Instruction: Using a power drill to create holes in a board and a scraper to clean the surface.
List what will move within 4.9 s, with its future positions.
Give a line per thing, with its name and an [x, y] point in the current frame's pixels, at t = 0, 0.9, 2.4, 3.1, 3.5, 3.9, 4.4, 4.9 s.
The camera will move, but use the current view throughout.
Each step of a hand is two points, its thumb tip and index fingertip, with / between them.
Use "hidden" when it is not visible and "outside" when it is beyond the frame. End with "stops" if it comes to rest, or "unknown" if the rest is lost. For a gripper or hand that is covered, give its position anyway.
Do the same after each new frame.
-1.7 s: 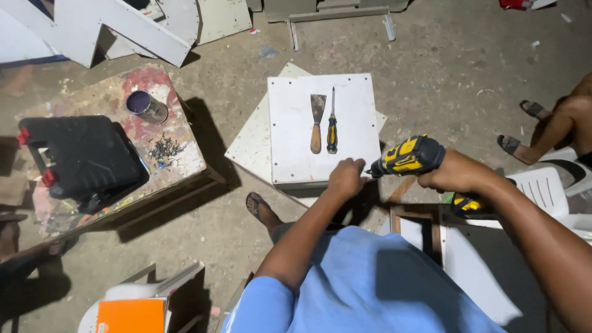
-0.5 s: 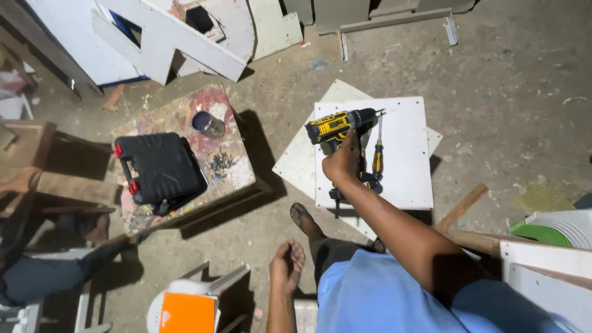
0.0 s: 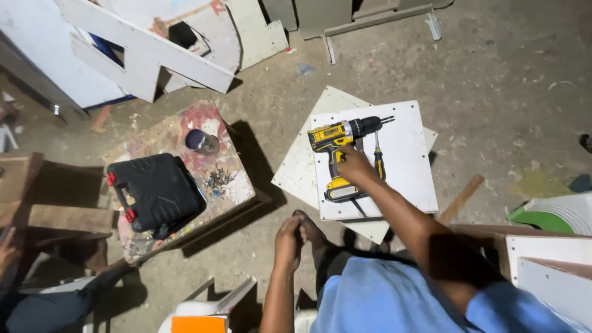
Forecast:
wooden-handled metal scraper: hidden [397, 172] [454, 233] [444, 229] [450, 216] [455, 203] stops
left hand: [297, 218]/[303, 219] [351, 237]/[358, 241] [430, 214]/[426, 194] [423, 217]/[424, 185] [435, 215]/[435, 183] [435, 210]/[435, 179] stops
right hand: [337, 168]/[336, 151] [403, 183]/[402, 165] [443, 217]/[449, 209] [433, 211]/[429, 221] [470, 202]/[460, 200] [446, 203]/[450, 202] [442, 203]/[444, 204] [447, 204]/[452, 202]

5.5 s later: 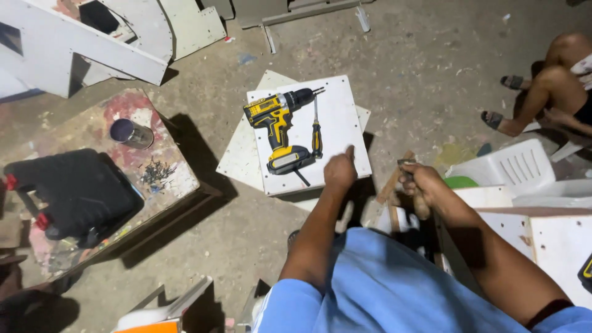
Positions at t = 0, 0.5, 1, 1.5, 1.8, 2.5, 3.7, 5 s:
wooden-handled metal scraper: [413, 188] [377, 178] [378, 184] [379, 191] [372, 174] [425, 193] [370, 188] hidden
left hand: [356, 162]/[349, 147] [354, 174]/[354, 151] [355, 177]/[353, 151] [357, 176]/[354, 148] [357, 179]/[353, 152] [358, 160]/[349, 153] [343, 175]/[333, 157] [342, 177]/[334, 159]
right hand: [402, 164]/[400, 168] [372, 175]/[376, 177] [374, 164]/[374, 166] [366, 174]/[364, 177] [371, 176]/[373, 172] [425, 166]/[419, 171] [357, 172]/[359, 176] [367, 167]/[365, 167]

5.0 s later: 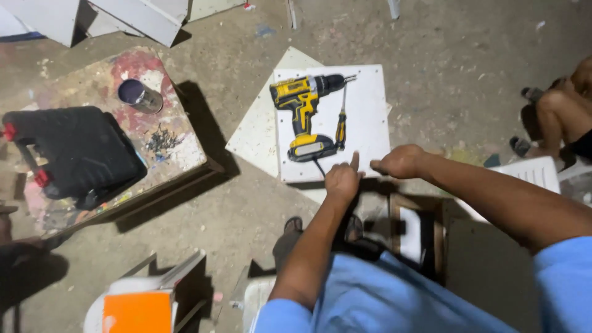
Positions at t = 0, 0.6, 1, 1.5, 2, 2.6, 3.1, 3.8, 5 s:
wooden-handled metal scraper: hidden [412, 196] [393, 193] [390, 192] [392, 174] [407, 173] [396, 184] [379, 171] [383, 171]
right hand: [390, 165]/[386, 165] [394, 181]/[396, 183] [381, 176]/[383, 176] [375, 170]/[372, 178] [399, 168]/[390, 166] [407, 148]/[400, 149] [393, 179]/[396, 181] [391, 172]/[384, 166] [382, 175]/[384, 171]

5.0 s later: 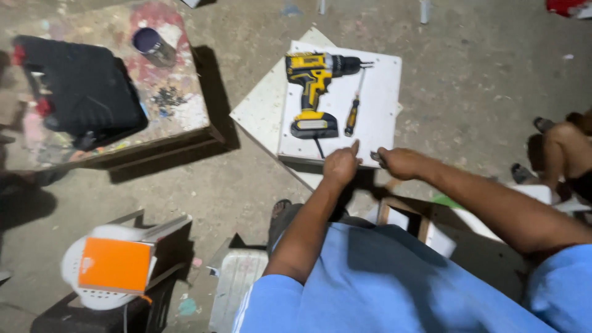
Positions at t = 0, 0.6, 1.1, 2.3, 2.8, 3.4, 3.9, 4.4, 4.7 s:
yellow and black cordless drill: [314, 76] [314, 76] [314, 76] [425, 164] [393, 251] [414, 247] [446, 220] [449, 192] [431, 173]
wooden-handled metal scraper: [380, 160] [432, 158] [372, 125] [366, 124] stops
left hand: [360, 160]/[357, 141] [359, 151]/[350, 144] [321, 191]/[324, 183] [275, 175]/[271, 181] [374, 180]/[378, 187] [381, 165]/[384, 174] [378, 173]/[385, 174] [374, 171]/[379, 171] [369, 167]/[374, 169]
right hand: [378, 164]/[382, 160] [431, 132]/[428, 137] [365, 129]/[380, 105] [385, 202]/[388, 182] [379, 278]/[396, 274] [432, 266]/[419, 246] [404, 309]/[414, 264] [402, 271]/[428, 232] [420, 202]/[429, 192]

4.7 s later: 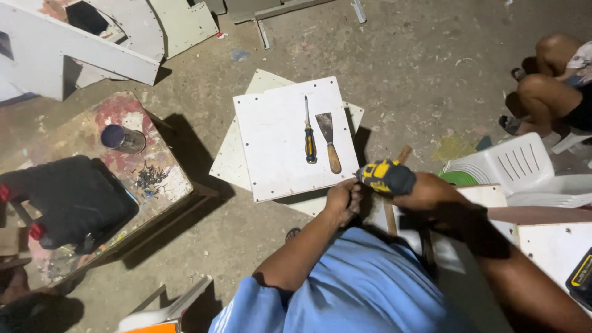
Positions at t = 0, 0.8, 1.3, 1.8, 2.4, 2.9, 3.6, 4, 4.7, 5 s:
yellow and black cordless drill: [390, 180] [390, 170] [389, 165] [379, 166] [454, 135] [449, 203] [423, 231] [419, 234] [391, 223] [386, 215]
left hand: [350, 180]/[355, 181] [393, 153]/[392, 149] [391, 153]/[391, 148] [378, 160]/[381, 153] [354, 202]/[354, 174] [345, 213]/[351, 207] [341, 199]/[340, 188] [346, 203]/[348, 195] [352, 186]/[358, 180] [350, 184]/[356, 178]
right hand: [385, 214]/[395, 198] [385, 191]/[397, 188] [388, 185]/[404, 184] [381, 181]/[392, 187] [451, 175]/[445, 165] [448, 231]/[445, 232] [439, 271]/[418, 264] [421, 257]/[409, 233] [395, 240]/[396, 211] [389, 234]/[392, 204]

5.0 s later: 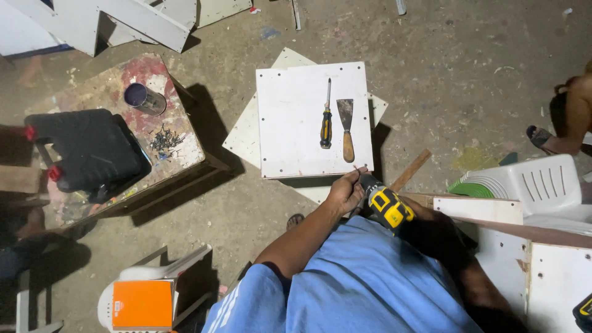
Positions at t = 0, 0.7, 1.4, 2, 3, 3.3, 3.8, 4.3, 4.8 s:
yellow and black cordless drill: [388, 207] [404, 169] [409, 160] [408, 158] [497, 143] [441, 170] [336, 146] [307, 165] [305, 161]
left hand: [358, 172]/[365, 167] [409, 148]/[413, 152] [406, 141]/[415, 147] [403, 139]/[413, 144] [339, 190]/[338, 164] [295, 190]/[284, 168] [277, 154]/[276, 127] [287, 156]/[305, 152] [287, 146]/[305, 138]
right hand: [388, 225]/[397, 197] [390, 187]/[405, 183] [405, 181]/[416, 178] [405, 179]/[417, 178] [476, 163]/[479, 166] [424, 189]/[427, 188] [325, 167]/[325, 153] [308, 185]/[319, 175] [303, 177]/[317, 170]

